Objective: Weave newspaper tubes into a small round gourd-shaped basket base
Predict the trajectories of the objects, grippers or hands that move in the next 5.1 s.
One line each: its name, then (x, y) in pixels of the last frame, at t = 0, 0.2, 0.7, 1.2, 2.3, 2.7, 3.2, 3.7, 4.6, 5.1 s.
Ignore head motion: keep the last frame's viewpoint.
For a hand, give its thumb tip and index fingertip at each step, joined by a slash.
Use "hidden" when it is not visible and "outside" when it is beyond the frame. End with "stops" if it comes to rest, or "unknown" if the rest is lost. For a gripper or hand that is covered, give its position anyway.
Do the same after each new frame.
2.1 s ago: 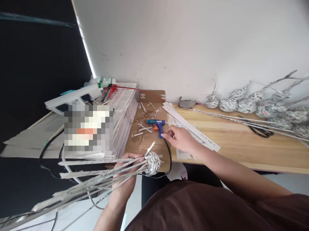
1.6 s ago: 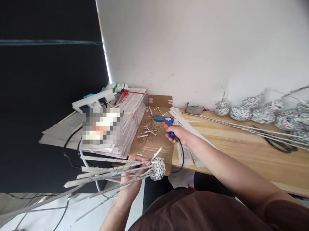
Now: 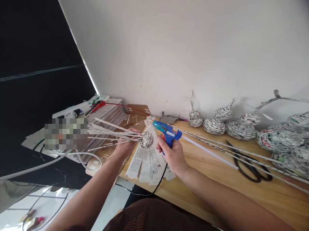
woven newspaper basket with long spokes: (146, 140) (149, 141) (140, 155) (139, 153) (145, 134) stops
blue hot glue gun: (168, 133) (170, 131) (157, 144) (153, 142) (161, 139) (160, 139) (160, 139) (161, 139) (160, 140) (156, 141)
left hand: (143, 135)/(139, 134) (147, 137)/(143, 136) (138, 151)/(139, 151) (138, 150)/(138, 149) (143, 128)/(143, 127) (144, 129)/(143, 128) (146, 130)/(145, 129) stops
right hand: (158, 138)/(158, 141) (157, 140)/(161, 135) (142, 151)/(148, 148) (141, 147)/(147, 145) (155, 144)/(157, 144) (155, 145)/(157, 144) (156, 145)/(159, 150) (158, 145)/(162, 152) (158, 145)/(164, 144) (157, 145)/(162, 147)

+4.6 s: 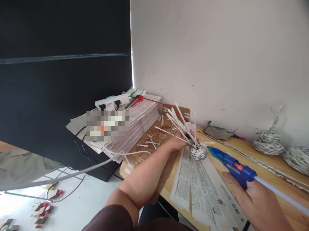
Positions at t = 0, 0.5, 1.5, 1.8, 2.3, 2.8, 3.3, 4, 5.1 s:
woven newspaper basket with long spokes: (198, 151) (198, 152) (200, 150) (201, 151) (202, 151) (173, 141) (158, 185) (193, 173) (206, 147)
blue hot glue gun: (236, 169) (232, 169) (257, 172) (253, 170) (260, 167) (215, 163) (203, 154) (190, 145) (190, 145)
left hand: (204, 143)/(196, 141) (203, 145)/(197, 142) (201, 142)/(196, 139) (201, 142)/(196, 139) (203, 143)/(197, 140) (165, 133)/(162, 130) (149, 172)/(145, 169) (188, 162)/(183, 156) (205, 139)/(200, 137)
right hand: (225, 172)/(226, 170) (223, 171)/(228, 175) (229, 178)/(226, 173) (229, 179)/(225, 173) (237, 172)/(230, 183) (209, 156)/(196, 169) unknown

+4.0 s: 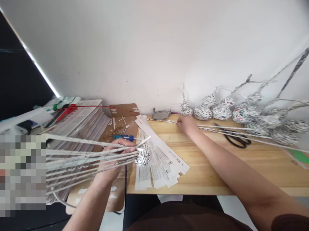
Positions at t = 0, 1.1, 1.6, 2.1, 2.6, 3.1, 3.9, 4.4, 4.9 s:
woven newspaper basket with long spokes: (142, 155) (151, 129) (153, 131) (154, 134) (155, 135) (156, 136) (159, 137) (160, 138) (159, 134)
long rolled newspaper tube: (217, 131) (217, 119) (218, 122) (218, 126) (218, 128) (220, 130) (222, 136) (225, 137) (226, 155)
left hand: (135, 149)/(132, 147) (148, 124)/(146, 123) (151, 125)/(149, 124) (155, 128)/(153, 128) (156, 129)/(154, 129) (155, 130)/(154, 130) (159, 132)/(158, 132) stops
right hand: (177, 122)/(177, 123) (173, 122)/(171, 123) (171, 125)/(169, 126) (170, 128)/(168, 130) (169, 130)/(168, 133) (168, 131)/(166, 134) (164, 134)/(163, 134) stops

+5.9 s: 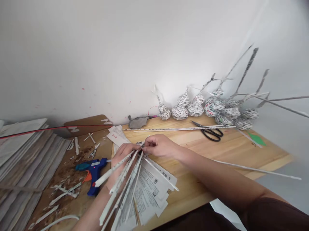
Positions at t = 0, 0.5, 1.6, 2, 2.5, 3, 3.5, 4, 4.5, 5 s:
long rolled newspaper tube: (229, 164) (212, 162) (202, 141) (200, 139) (198, 144) (198, 139) (197, 139) (197, 137) (197, 138) (197, 134)
right hand: (143, 150)/(147, 152) (145, 151)/(144, 151) (144, 146)/(141, 147) (146, 147)/(142, 147) (145, 147)/(140, 148) (145, 145)/(144, 145) (143, 144)/(145, 137) (142, 144)/(144, 144) (140, 150)/(137, 150) (142, 142)/(141, 143)

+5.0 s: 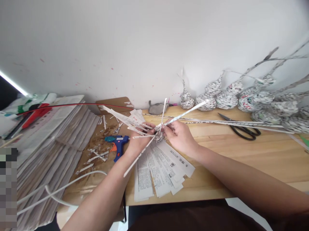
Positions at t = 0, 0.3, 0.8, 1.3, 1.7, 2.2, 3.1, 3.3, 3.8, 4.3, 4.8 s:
woven newspaper basket with long spokes: (158, 134) (159, 135) (159, 137) (163, 137) (162, 138) (160, 137) (162, 136) (161, 137) (162, 139) (161, 143) (158, 145)
long rolled newspaper tube: (229, 126) (229, 128) (230, 128) (231, 127) (230, 129) (227, 129) (230, 129) (229, 129) (229, 130) (225, 130) (218, 128)
left hand: (157, 129)/(155, 128) (156, 130)/(155, 130) (157, 132)/(159, 132) (158, 135)/(162, 135) (158, 135)/(160, 136) (155, 134)/(157, 131) (159, 137)/(160, 125) (159, 135)/(160, 128) (160, 133)/(159, 131) (160, 139)/(157, 133) (158, 140)/(156, 138)
right hand: (163, 127)/(161, 128) (163, 128)/(163, 128) (163, 126)/(165, 127) (164, 127)/(163, 127) (164, 127)/(162, 129) (163, 132)/(157, 133) (165, 125)/(164, 126) (164, 126)/(163, 127) (164, 128)/(161, 129) (161, 132)/(159, 134) (156, 140)/(154, 137)

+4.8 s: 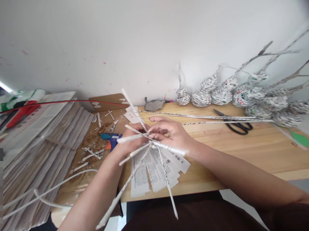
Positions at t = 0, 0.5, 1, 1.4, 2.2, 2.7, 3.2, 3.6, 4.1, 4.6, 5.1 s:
woven newspaper basket with long spokes: (154, 141) (156, 134) (154, 140) (154, 140) (155, 138) (153, 136) (118, 141) (96, 197) (91, 209) (130, 156) (141, 134)
blue hot glue gun: (113, 139) (113, 139) (113, 139) (113, 139) (113, 139) (113, 139) (112, 140) (112, 140) (114, 134) (172, 100) (175, 120)
long rolled newspaper tube: (212, 123) (210, 119) (213, 121) (213, 119) (223, 130) (228, 137) (189, 120) (194, 164) (198, 176) (234, 171) (203, 157)
left hand: (154, 136)/(152, 134) (153, 129)/(150, 128) (151, 132)/(149, 131) (151, 134)/(149, 132) (151, 131)/(151, 132) (148, 129)/(149, 130) (111, 140)/(112, 137) (74, 193)/(80, 190) (68, 208)/(73, 200) (126, 145)/(124, 140) (138, 129)/(138, 125)
right hand: (152, 136)/(149, 134) (151, 139)/(155, 129) (157, 133)/(153, 131) (160, 134)/(152, 127) (161, 133)/(156, 134) (159, 133)/(157, 136) (141, 162)/(139, 163) (103, 153)/(119, 153) (109, 148)/(111, 151) (160, 117)/(156, 120) (169, 130)/(164, 133)

